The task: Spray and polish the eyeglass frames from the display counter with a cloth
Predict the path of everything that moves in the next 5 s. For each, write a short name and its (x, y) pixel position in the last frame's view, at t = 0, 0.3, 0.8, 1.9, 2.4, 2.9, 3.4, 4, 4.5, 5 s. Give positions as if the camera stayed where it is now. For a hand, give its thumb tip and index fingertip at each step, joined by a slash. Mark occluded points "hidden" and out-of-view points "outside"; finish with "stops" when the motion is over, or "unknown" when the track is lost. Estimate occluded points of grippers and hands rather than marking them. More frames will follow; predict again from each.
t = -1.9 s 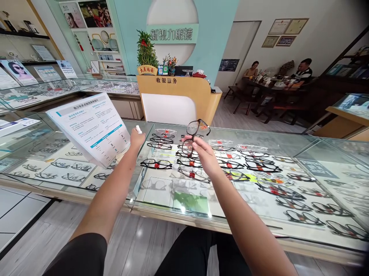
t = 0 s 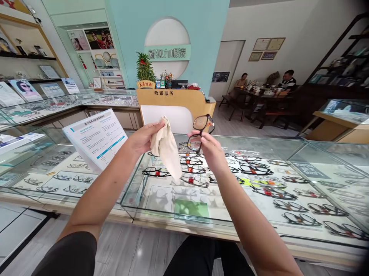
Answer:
dark-framed eyeglasses: (200, 133) (211, 99) (208, 104) (205, 104) (207, 104) (204, 106) (207, 105) stops
cream cleaning cloth: (167, 150) (182, 129) (186, 132) (193, 130) (191, 134) (191, 135) (192, 133) (195, 134) (196, 132) (197, 130)
left hand: (167, 120)/(168, 127) (182, 102)/(186, 110) (189, 107)/(193, 114) (196, 108)/(195, 117) (197, 108)/(186, 121) (200, 114)/(191, 117) (198, 112)/(187, 119) (204, 114)/(201, 123) (208, 119)/(203, 123) (211, 123)/(206, 120)
right hand: (200, 137)/(192, 133) (210, 107)/(197, 102) (203, 115)/(193, 108) (203, 112)/(193, 107) (209, 109)/(199, 105) (204, 113)/(194, 110) (207, 110)/(197, 105) (207, 112)/(197, 107) (204, 113)/(194, 108) (207, 111)/(196, 107)

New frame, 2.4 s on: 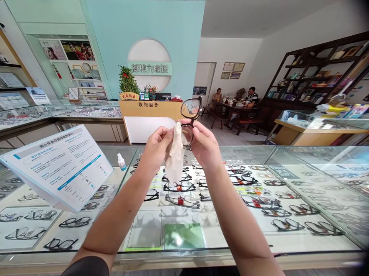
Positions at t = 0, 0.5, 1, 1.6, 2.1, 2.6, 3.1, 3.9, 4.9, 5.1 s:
dark-framed eyeglasses: (190, 121) (188, 123) (191, 122) (190, 122) (189, 121) (191, 121) (190, 120) (180, 122) (191, 123) (190, 122)
cream cleaning cloth: (176, 153) (177, 154) (178, 152) (180, 153) (181, 151) (182, 149) (182, 146) (179, 147) (183, 148) (183, 148)
left hand: (180, 126)/(170, 139) (184, 132)/(175, 133) (182, 129)/(171, 136) (188, 133)/(187, 140) (193, 138)/(188, 140) (196, 142)/(191, 136) (193, 139)/(190, 134) (186, 134)/(181, 132) (196, 142)/(192, 137) (198, 145)/(190, 135)
right hand: (193, 127)/(183, 122) (188, 131)/(178, 128) (191, 127)/(181, 122) (191, 130)/(181, 124) (188, 131)/(178, 125) (191, 129)/(180, 124) (191, 126)/(179, 123) (189, 130)/(169, 130) (195, 125)/(183, 127) (193, 126)/(182, 129)

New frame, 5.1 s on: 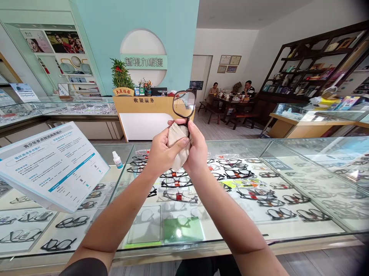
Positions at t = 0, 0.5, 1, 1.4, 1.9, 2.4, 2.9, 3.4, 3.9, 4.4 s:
dark-framed eyeglasses: (186, 116) (180, 119) (188, 118) (180, 119) (185, 120) (179, 120) (179, 121) (177, 126) (178, 123) (170, 133)
cream cleaning cloth: (179, 143) (174, 143) (181, 139) (172, 140) (179, 140) (172, 142) (164, 135) (159, 133) (159, 131) (161, 129)
left hand: (194, 140)/(186, 130) (176, 127)/(182, 129) (192, 139)/(189, 130) (186, 131)/(181, 130) (181, 132)/(187, 127) (175, 126)/(179, 129) (151, 113)/(165, 123) (141, 106)/(155, 115) (143, 105)/(159, 110) (153, 113)/(164, 119)
right hand: (189, 121)/(177, 123) (182, 127)/(171, 128) (191, 121)/(183, 122) (182, 127)/(170, 129) (189, 122)/(178, 124) (180, 126)/(167, 127) (184, 122)/(174, 128) (179, 127)/(170, 133) (180, 127)/(171, 131) (172, 134)/(164, 141)

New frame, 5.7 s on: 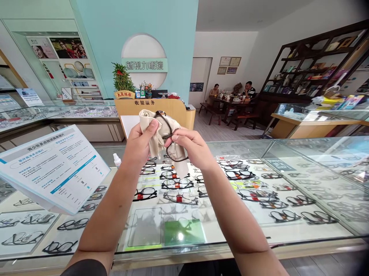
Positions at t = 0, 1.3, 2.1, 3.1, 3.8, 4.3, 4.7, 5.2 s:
dark-framed eyeglasses: (170, 137) (175, 140) (173, 141) (177, 141) (171, 142) (184, 129) (187, 128) (192, 125)
cream cleaning cloth: (160, 134) (166, 138) (165, 140) (165, 139) (163, 139) (169, 136) (170, 148) (158, 145)
left hand: (160, 119)/(157, 129) (166, 133)/(163, 135) (173, 134)/(165, 130) (167, 137)/(165, 133) (167, 125)/(160, 132) (149, 109)/(165, 120) (173, 138)/(173, 129) (158, 128)/(158, 130)
right hand: (171, 136)/(166, 149) (176, 138)/(173, 150) (172, 141)/(170, 154) (177, 139)/(176, 150) (169, 141)/(167, 154) (185, 127)/(180, 140) (189, 127)/(183, 140) (195, 123)/(187, 134)

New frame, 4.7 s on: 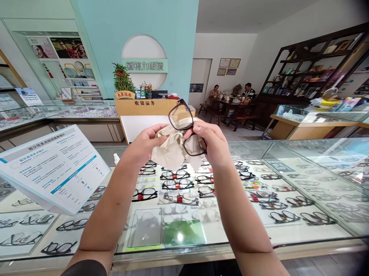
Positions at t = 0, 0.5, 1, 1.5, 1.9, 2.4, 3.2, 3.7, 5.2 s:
dark-framed eyeglasses: (189, 129) (193, 125) (187, 133) (189, 142) (188, 140) (165, 112) (169, 113) (172, 114) (170, 119)
cream cleaning cloth: (171, 148) (159, 146) (154, 145) (156, 135) (153, 138) (130, 128) (138, 129) (139, 129) (142, 132)
left hand: (175, 138)/(175, 129) (159, 128)/(159, 130) (159, 127)/(150, 125) (183, 152)/(172, 119) (181, 147)/(171, 118) (161, 125)/(135, 101) (163, 124)/(142, 108) (163, 126)/(145, 111) (171, 131)/(147, 110)
right hand: (190, 127)/(184, 140) (197, 123)/(188, 134) (189, 128)/(183, 143) (190, 138)/(190, 154) (203, 117)/(192, 138) (183, 132)/(199, 98) (186, 124)/(194, 100) (187, 124)/(195, 102) (188, 129)/(187, 113)

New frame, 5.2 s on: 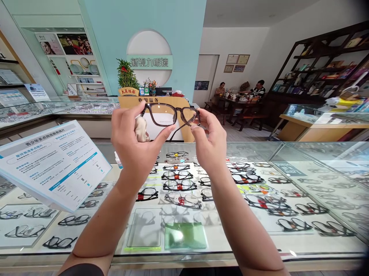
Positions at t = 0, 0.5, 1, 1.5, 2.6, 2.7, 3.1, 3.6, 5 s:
left hand: (174, 129)/(147, 105) (175, 130)/(146, 104) (174, 128)/(147, 107) (171, 128)/(145, 104) (169, 124)/(143, 105) (170, 124)/(143, 105) (173, 127)/(142, 101) (170, 122)/(145, 97) (176, 128)/(144, 100)
right hand: (193, 127)/(192, 110) (193, 127)/(192, 108) (193, 126)/(193, 110) (192, 124)/(195, 110) (192, 123)/(204, 97) (192, 123)/(204, 96) (193, 123)/(206, 97) (188, 125)/(208, 92) (217, 115)/(209, 97)

